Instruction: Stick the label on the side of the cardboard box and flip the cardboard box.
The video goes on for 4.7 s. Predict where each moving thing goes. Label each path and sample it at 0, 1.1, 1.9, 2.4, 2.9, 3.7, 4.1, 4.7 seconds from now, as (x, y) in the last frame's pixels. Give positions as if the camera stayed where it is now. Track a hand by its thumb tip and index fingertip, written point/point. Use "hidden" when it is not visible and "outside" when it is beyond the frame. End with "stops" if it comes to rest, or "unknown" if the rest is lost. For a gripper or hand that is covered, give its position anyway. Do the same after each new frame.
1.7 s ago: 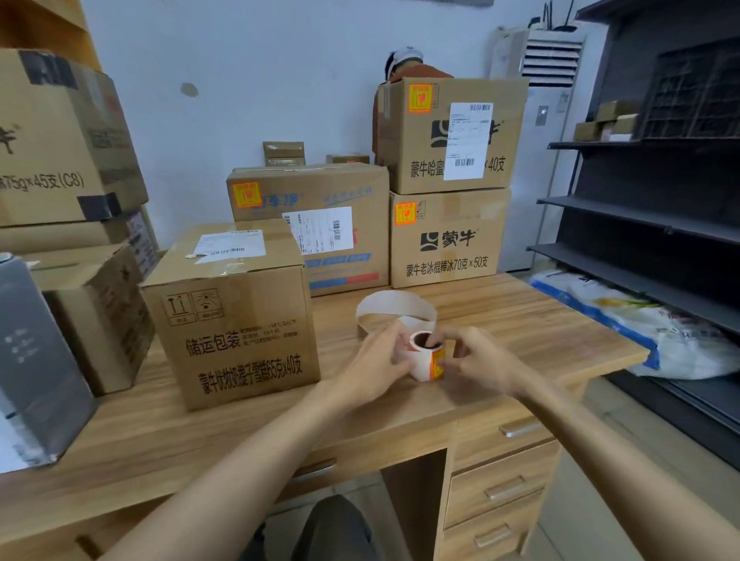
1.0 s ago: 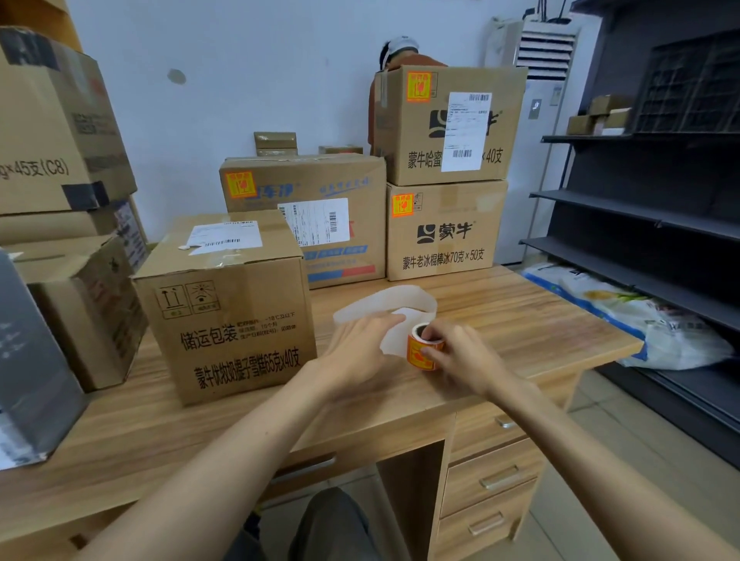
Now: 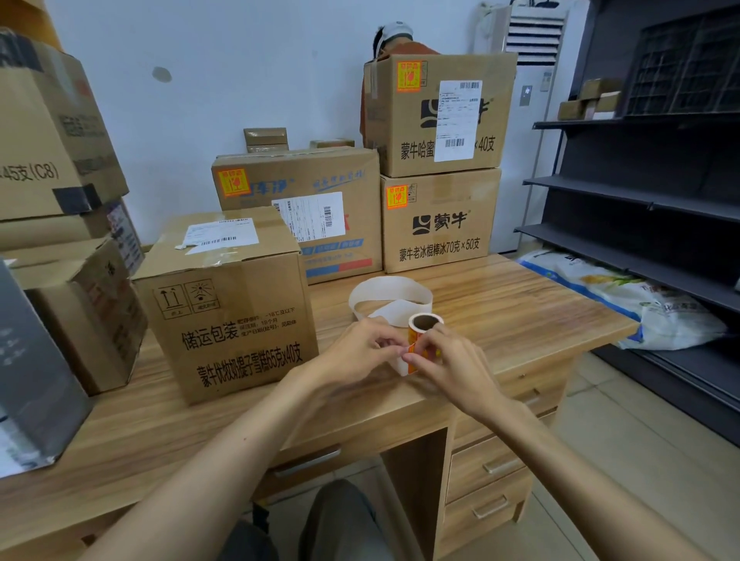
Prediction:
roll of orange labels with white backing strip: (424, 333) (425, 333) (398, 345) stops
orange fragile sticker: (412, 350) (440, 353) (385, 317) (247, 309) (180, 316) (169, 302) stops
left hand: (404, 346)/(411, 353) (394, 337)/(404, 341) (376, 296)/(376, 317) (230, 309)/(234, 315) (156, 316)/(166, 323) (152, 294)/(155, 302) (151, 287)/(154, 298) (148, 287)/(123, 285)
right hand: (401, 357)/(418, 359) (451, 354)/(457, 358) (399, 321)/(409, 325) (270, 307)/(290, 320) (202, 309)/(214, 316) (180, 292)/(196, 302) (183, 287)/(201, 298) (190, 279)/(218, 259)

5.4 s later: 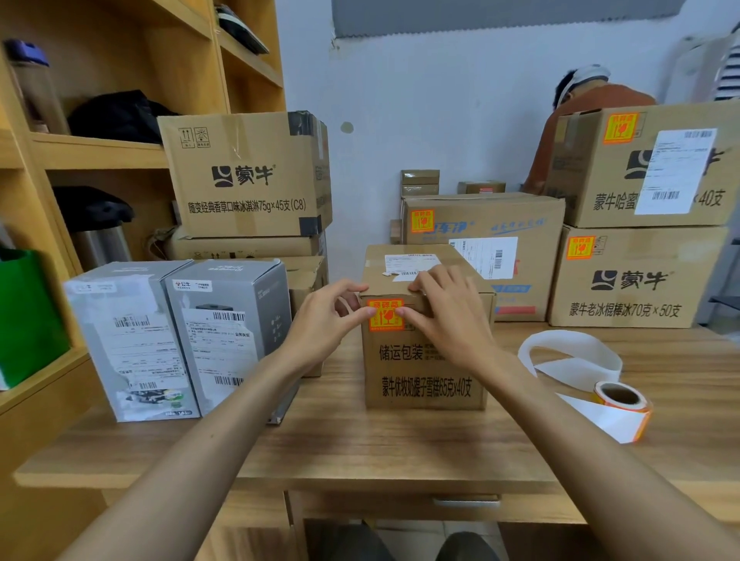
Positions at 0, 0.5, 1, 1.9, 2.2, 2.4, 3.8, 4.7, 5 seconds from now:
small brown Mengniu cardboard box: (427, 327) (427, 327) (428, 327) (419, 335) (425, 339) (427, 336) (647, 270) outside (720, 306)
orange fragile sticker: (385, 315) (386, 313) (386, 314) (353, 307) (330, 291) (329, 290) hidden hidden (568, 263)
left hand: (374, 306)/(368, 285) (386, 325)/(367, 287) (375, 315)/(369, 288) (338, 290)/(335, 274) (392, 328)/(367, 288) (407, 342)/(366, 289) (560, 274)/(522, 213) (661, 315)/(633, 254) (646, 321)/(615, 263)
right hand: (397, 308)/(416, 294) (388, 324)/(417, 296) (401, 313)/(418, 296) (423, 327)/(435, 304) (438, 287)/(437, 280) (508, 262)/(518, 265) outside outside outside

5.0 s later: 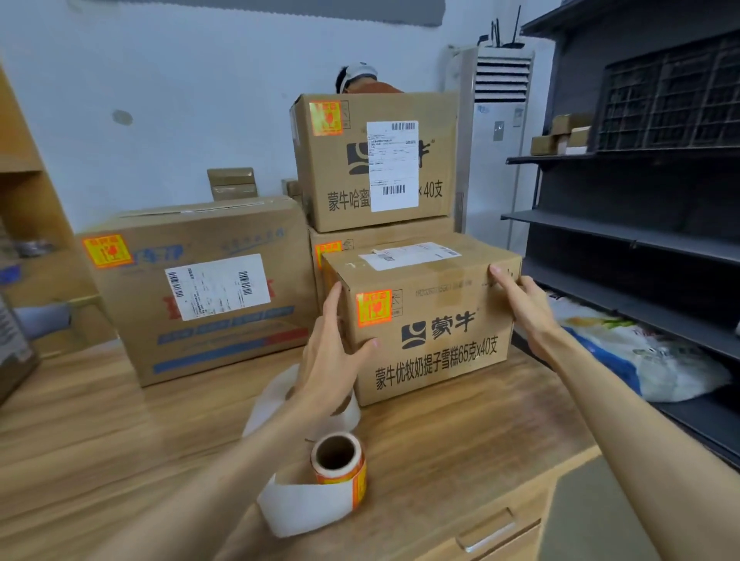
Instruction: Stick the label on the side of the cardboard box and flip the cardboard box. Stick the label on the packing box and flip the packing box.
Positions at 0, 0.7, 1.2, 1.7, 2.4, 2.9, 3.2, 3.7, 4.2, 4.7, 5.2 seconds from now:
roll of orange labels with white backing strip: (338, 468) (338, 468) (338, 468) (338, 468) (338, 468) (338, 468) (338, 468) (339, 469) (335, 467) (330, 481) (321, 472)
small brown Mengniu cardboard box: (424, 317) (405, 334) stops
tall grey packing box with handwritten label: outside outside outside outside outside (56, 456) (32, 468) (19, 466) outside stops
left hand: (375, 340)/(335, 280) (242, 326)/(238, 300) outside outside outside outside outside (128, 406)/(147, 397) (56, 411)/(78, 384) (290, 511)/(294, 497) (234, 476)/(235, 483)
right hand: (494, 266)/(501, 278) (401, 252)/(415, 252) outside outside outside outside (44, 426)/(95, 361) (310, 451)/(316, 445) (303, 470)/(312, 455) (339, 478)/(330, 470) (332, 479)/(325, 463)

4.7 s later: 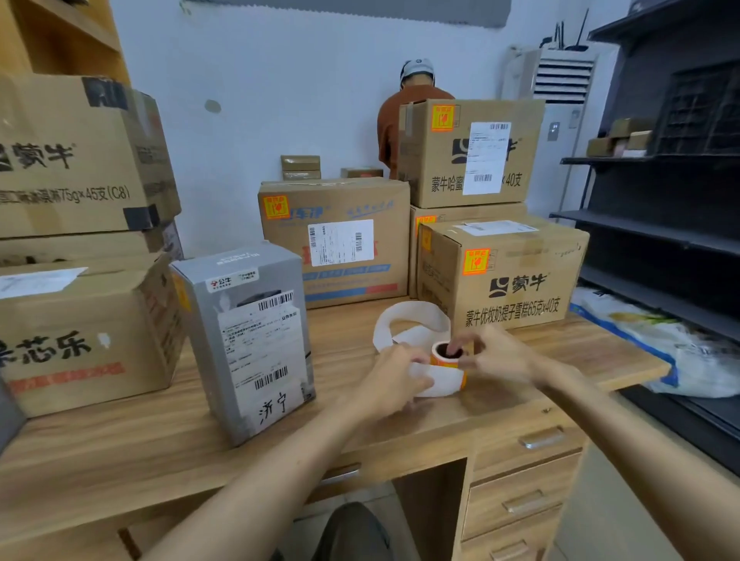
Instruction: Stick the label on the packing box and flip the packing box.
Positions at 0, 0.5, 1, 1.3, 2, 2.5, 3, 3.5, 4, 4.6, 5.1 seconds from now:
orange fragile sticker: hidden (439, 373) (435, 374) (431, 374) (420, 373) (425, 381) (425, 379) (450, 379) (431, 346) (342, 321) (302, 317)
left hand: (427, 375)/(425, 371) (382, 356)/(383, 360) (411, 365)/(429, 329) (411, 364)/(424, 361) (415, 366)/(418, 376) (415, 366)/(427, 377) (416, 363)/(424, 369) (404, 359)/(412, 361) (399, 335)/(405, 335) (335, 318)/(339, 332) (283, 312)/(289, 324)
right hand: (455, 363)/(448, 358) (448, 366)/(441, 357) (439, 369)/(435, 363) (436, 365)/(435, 359) (414, 379)/(428, 381) (417, 370)/(431, 377) (428, 373)/(433, 378) (465, 378)/(469, 387) (440, 351)/(453, 362) (356, 347)/(367, 350) (319, 311)/(321, 313)

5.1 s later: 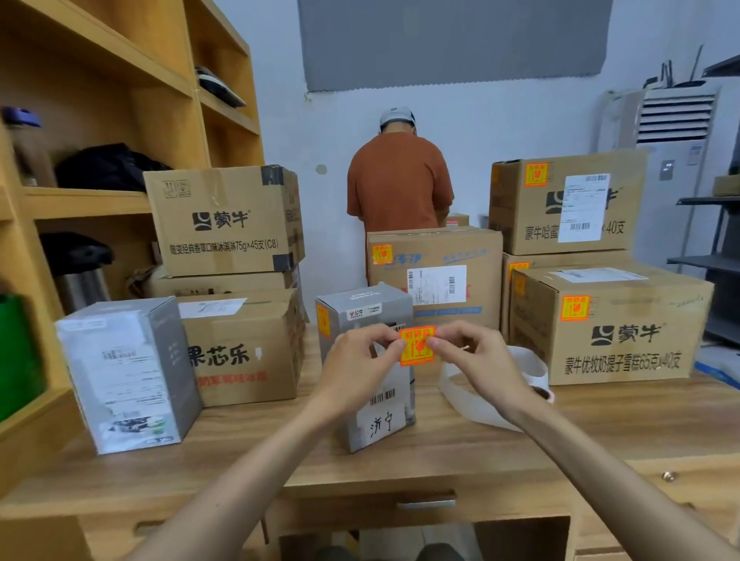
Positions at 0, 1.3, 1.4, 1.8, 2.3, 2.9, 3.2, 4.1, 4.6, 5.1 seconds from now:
orange fragile sticker: (416, 345) (350, 326) stops
left hand: (402, 339)/(407, 350) (339, 327)/(340, 326) (338, 327)/(339, 326) (338, 326)/(337, 321) (337, 325)/(337, 324) (336, 324)/(334, 330) (335, 324)/(333, 331) (337, 312)/(323, 296) (344, 332)/(338, 301) (337, 328)/(332, 301)
right hand: (430, 341)/(431, 343) (356, 318)/(363, 325) (355, 319)/(361, 325) (355, 319)/(363, 328) (354, 322)/(361, 329) (355, 318)/(365, 325) (356, 316)/(365, 324) (357, 306)/(376, 300) (354, 333)/(369, 300) (356, 325)/(369, 303)

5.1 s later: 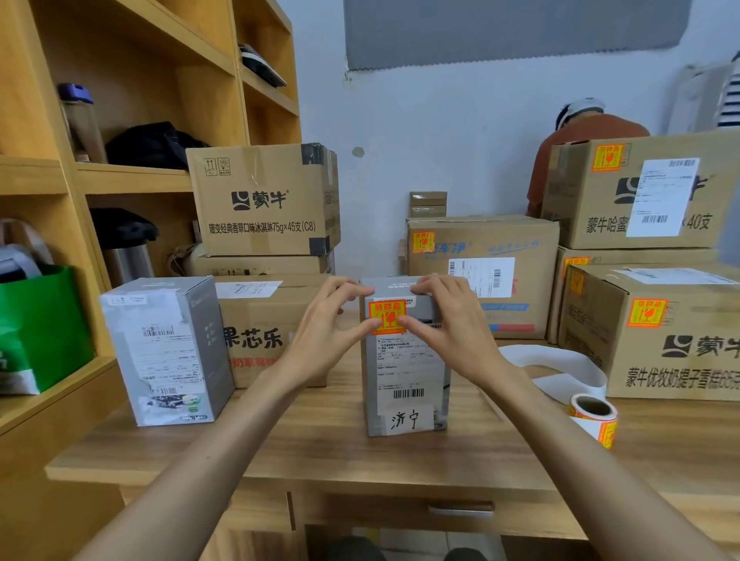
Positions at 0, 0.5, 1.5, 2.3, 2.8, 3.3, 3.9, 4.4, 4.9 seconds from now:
tall grey packing box with handwritten label: (405, 357) (404, 357) (419, 351) (414, 351) (414, 349) (414, 347) stops
orange fragile sticker: (387, 316) (388, 315) hidden hidden (437, 305) (422, 307) (397, 305) (390, 305) (422, 306)
left hand: (377, 320)/(373, 290) (357, 282)/(368, 276) (395, 314)/(397, 282) (395, 309)/(391, 282) (399, 304)/(386, 276) (385, 301)/(379, 271) (398, 318)/(369, 268) (392, 318)/(382, 271) (378, 302)/(366, 265)
right hand: (398, 318)/(413, 295) (400, 312)/(416, 290) (440, 309)/(442, 281) (433, 311)/(439, 286) (418, 311)/(435, 292) (416, 318)/(421, 284) (435, 319)/(454, 277) (438, 315)/(445, 284) (454, 296)/(462, 264)

